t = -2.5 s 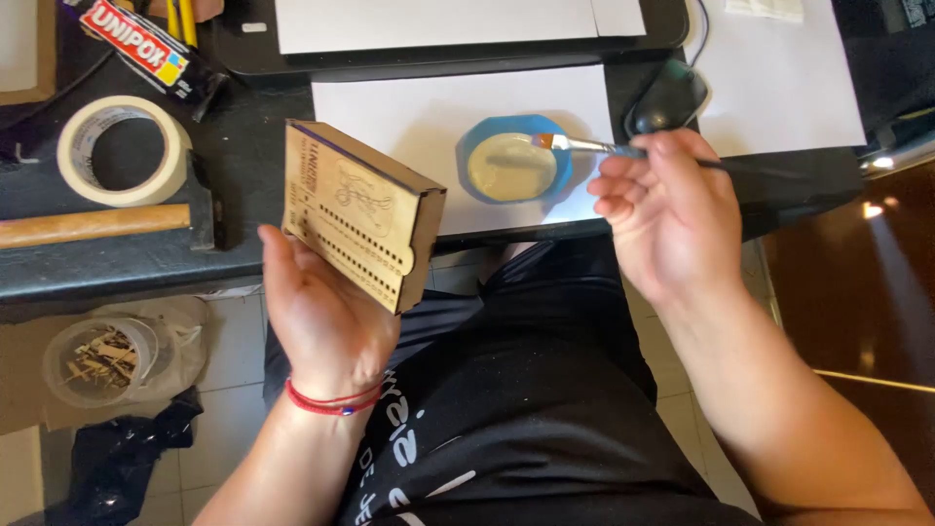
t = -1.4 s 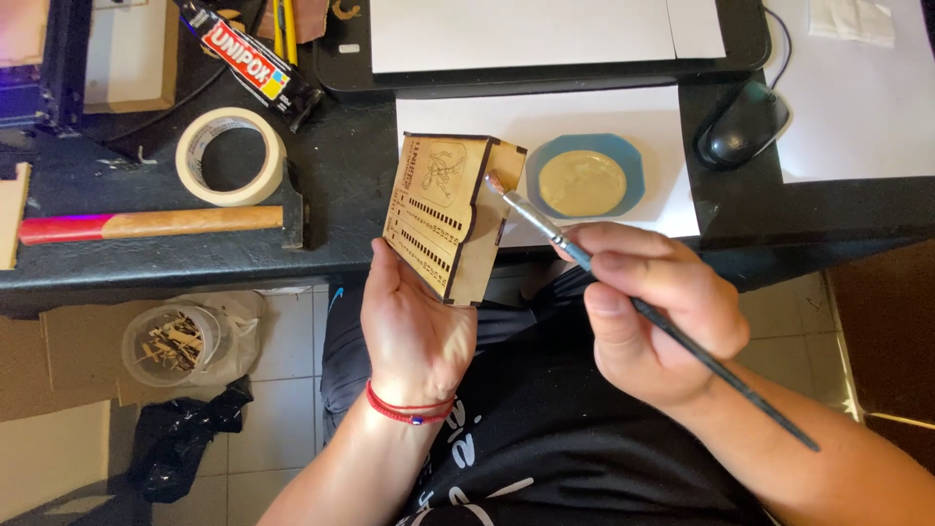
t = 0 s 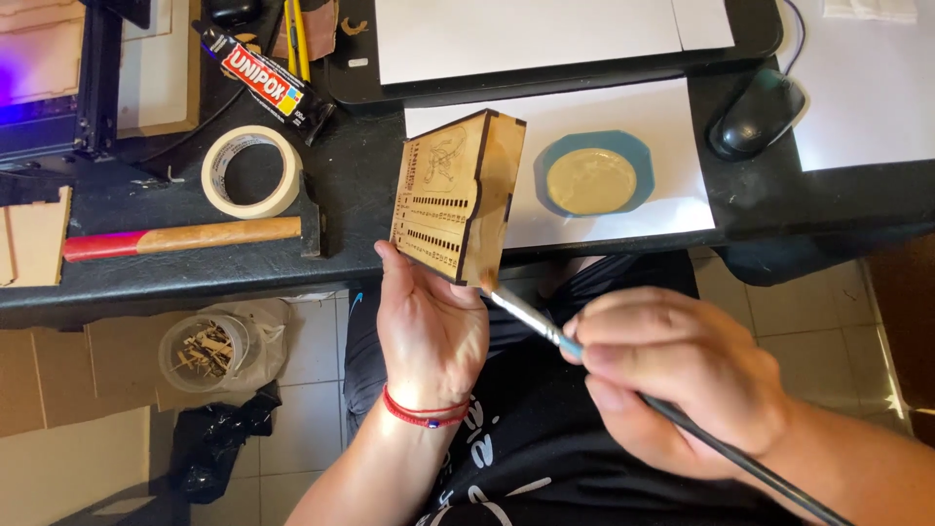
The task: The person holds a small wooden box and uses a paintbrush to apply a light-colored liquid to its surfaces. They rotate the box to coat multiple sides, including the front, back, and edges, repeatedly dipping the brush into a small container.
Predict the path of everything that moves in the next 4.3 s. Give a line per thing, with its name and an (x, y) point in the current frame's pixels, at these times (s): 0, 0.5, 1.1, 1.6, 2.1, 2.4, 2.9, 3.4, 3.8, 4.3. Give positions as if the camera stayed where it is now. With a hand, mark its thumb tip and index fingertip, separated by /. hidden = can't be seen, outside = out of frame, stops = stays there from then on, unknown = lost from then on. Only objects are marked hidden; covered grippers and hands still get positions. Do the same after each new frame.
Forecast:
small engraved wooden box: (459, 200) (463, 195) (461, 201) (469, 209) (478, 220) (483, 229) (490, 234) (490, 241) (502, 252) (501, 251)
long dark-handled paintbrush: (650, 399) (694, 343) (692, 382) (737, 325) (699, 347) (733, 322) (747, 339) (847, 232) (848, 206) (865, 224)
left hand: (378, 248)/(417, 194) (379, 245)/(418, 193) (379, 245)/(424, 191) (388, 242)/(427, 190) (397, 244)/(436, 196) (401, 246)/(449, 199) (409, 250)/(456, 206) (414, 252)/(461, 208) (426, 252)/(481, 216) (424, 253)/(481, 215)
right hand: (594, 378)/(595, 354) (651, 326)/(633, 300) (622, 376)/(603, 351) (685, 310)/(672, 281) (639, 330)/(626, 313) (668, 322)/(642, 297) (667, 322)/(656, 298) (803, 218)/(776, 205) (815, 203)/(801, 200) (801, 226)/(811, 216)

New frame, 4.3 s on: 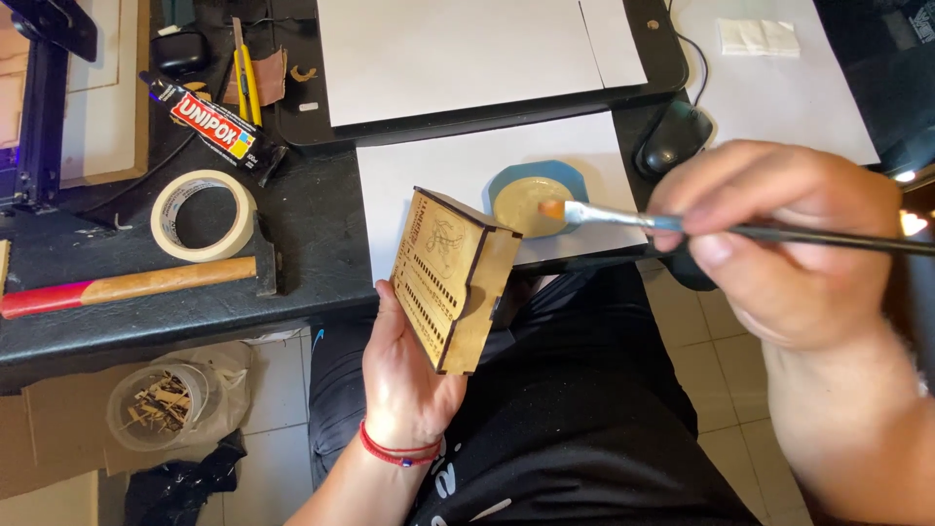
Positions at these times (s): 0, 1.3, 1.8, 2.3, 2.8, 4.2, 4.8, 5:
small engraved wooden box: (454, 276) (472, 289) (475, 293) (468, 290) (461, 285) (464, 280) (466, 275) (470, 274)
long dark-handled paintbrush: (738, 231) (749, 275) (739, 278) (718, 300) (638, 425) (622, 438) (610, 442) (662, 414)
left hand: (380, 284)/(433, 243) (400, 286)/(452, 247) (405, 285)/(464, 251) (399, 284)/(458, 254) (394, 283)/(453, 252) stops
right hand: (691, 236)/(698, 227) (699, 296)/(690, 286) (674, 292)/(668, 282) (658, 312)/(662, 297) (596, 421)/(589, 418) (570, 428)/(568, 422) (567, 436)/(560, 425) (622, 409)/(619, 398)

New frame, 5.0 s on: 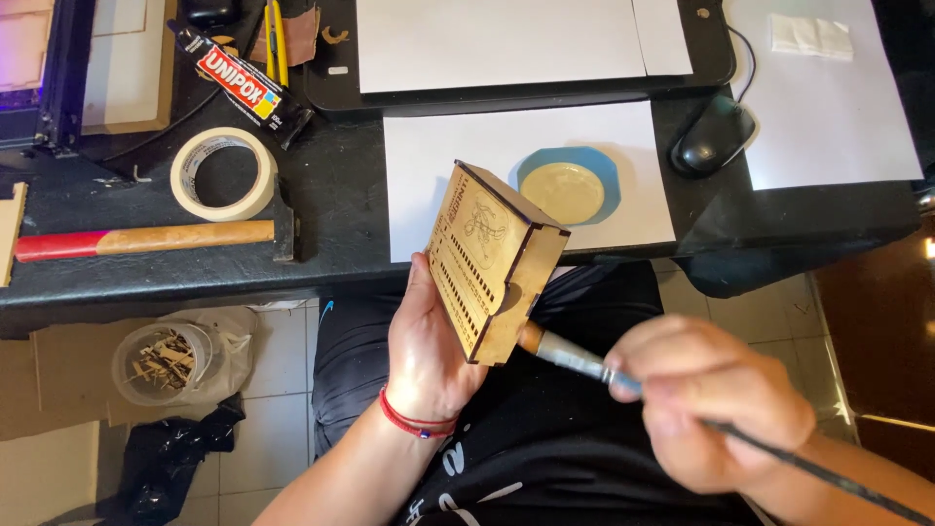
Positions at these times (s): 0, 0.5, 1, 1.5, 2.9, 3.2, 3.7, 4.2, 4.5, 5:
small engraved wooden box: (495, 259) (500, 252) (406, 243) (407, 250) (444, 288) (457, 323) (458, 334) (453, 310) (454, 298) (471, 295)
long dark-handled paintbrush: (701, 418) (660, 439) (666, 318) (612, 305) (685, 340) (648, 336) (690, 334) (613, 343) (568, 396) (575, 399)
left hand: (417, 257)/(478, 227) (408, 264)/(436, 233) (310, 305)/(318, 274) (322, 299)/(305, 273) (345, 298)/(346, 263) (354, 287)/(369, 253) (358, 302)/(360, 255) (374, 317)/(381, 277) (380, 312)/(384, 274) (402, 306)/(403, 272)
right hand: (657, 409)/(655, 398) (609, 435)/(600, 426) (660, 328)/(632, 310) (565, 315)/(583, 293) (668, 355)/(662, 310) (603, 365)/(585, 319) (667, 356)/(644, 300) (537, 312)/(543, 276) (511, 352)/(502, 337) (506, 364)/(508, 342)

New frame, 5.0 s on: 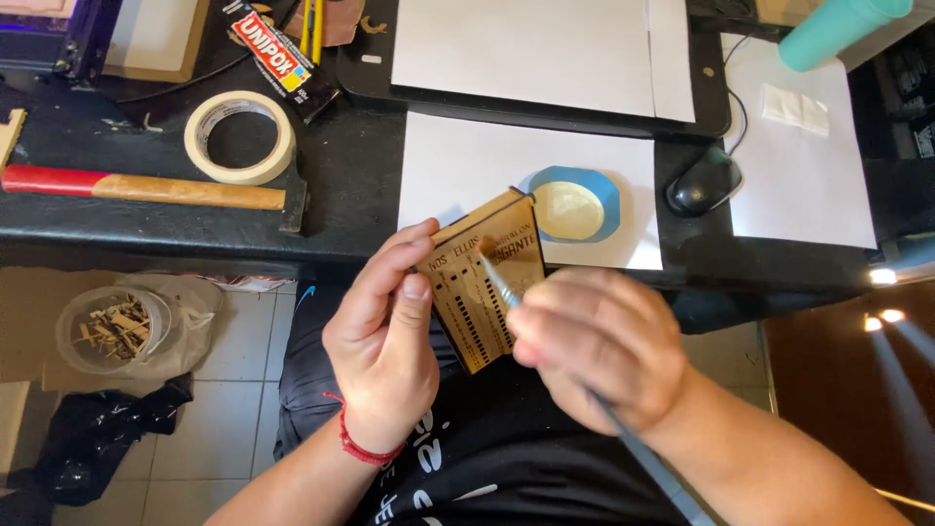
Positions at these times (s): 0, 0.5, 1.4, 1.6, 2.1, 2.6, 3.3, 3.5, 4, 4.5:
small engraved wooden box: (485, 278) (493, 285) (485, 280) (484, 276) (493, 279) (496, 279) (487, 268) (470, 265) (485, 245) (472, 233)
long dark-handled paintbrush: (577, 380) (628, 245) (628, 336) (615, 361) (563, 384) (632, 337) (675, 302) (740, 333) (646, 319) (603, 298)
left hand: (419, 278)/(424, 246) (426, 286)/(434, 255) (416, 279)/(418, 246) (417, 274)/(420, 241) (423, 267)/(428, 233) (428, 268)/(431, 233) (431, 275)/(410, 223) (398, 253)/(387, 215) (380, 229)/(381, 201) (357, 226)/(378, 204)
right hand: (512, 344)/(523, 319) (620, 229)/(608, 235) (588, 279)/(603, 310) (558, 303)/(572, 317) (505, 335)/(528, 334) (586, 286)/(605, 287) (626, 250)/(620, 259) (715, 310)/(673, 302) (560, 355)/(614, 310) (533, 332)/(572, 268)

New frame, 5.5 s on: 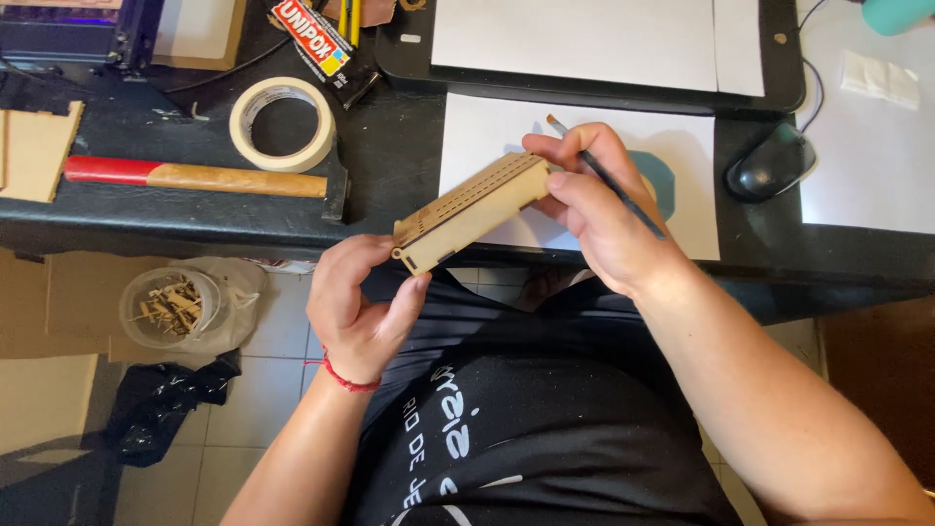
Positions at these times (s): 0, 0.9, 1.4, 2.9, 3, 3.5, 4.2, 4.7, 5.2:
small engraved wooden box: (472, 212) (521, 189) (517, 191) (521, 178) stops
long dark-handled paintbrush: (606, 177) (779, 215) (769, 209) (714, 194) (693, 206) (691, 228) (680, 274) (687, 306) (702, 263)
left hand: (420, 271)/(386, 253) (508, 267)/(476, 249) (501, 267)/(463, 248) (517, 260)/(478, 245) (519, 260)/(479, 245) (522, 257)/(482, 245) (522, 256)/(483, 245) (512, 255)/(481, 244) (521, 255)/(483, 241)
right hand: (554, 182)/(567, 165) (710, 199)/(697, 193) (697, 206)/(697, 207) (636, 169)/(627, 167) (605, 181)/(601, 182) (598, 210)/(589, 215) (578, 250)/(570, 253) (586, 275)/(576, 274) (608, 237)/(610, 230)

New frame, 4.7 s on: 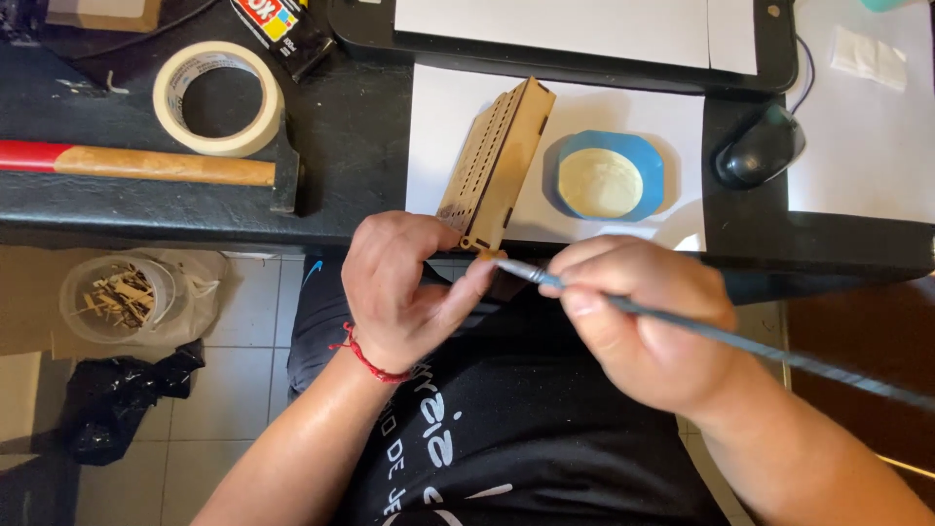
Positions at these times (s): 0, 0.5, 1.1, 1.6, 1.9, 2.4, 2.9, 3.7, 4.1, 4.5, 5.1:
long dark-handled paintbrush: (687, 323) (704, 275) (695, 223) (713, 177) (806, 174) (759, 178) (794, 132) (668, 268) (678, 211) (689, 168) (672, 205)
right hand: (573, 286)/(561, 282) (599, 242)/(600, 233) (590, 221)/(591, 220) (611, 166)/(611, 172) (706, 161)/(710, 157) (687, 177)/(684, 188) (777, 107)/(763, 130) (589, 218)/(590, 229) (594, 167)/(591, 190) (621, 144)/(619, 165) (606, 181)/(607, 199)

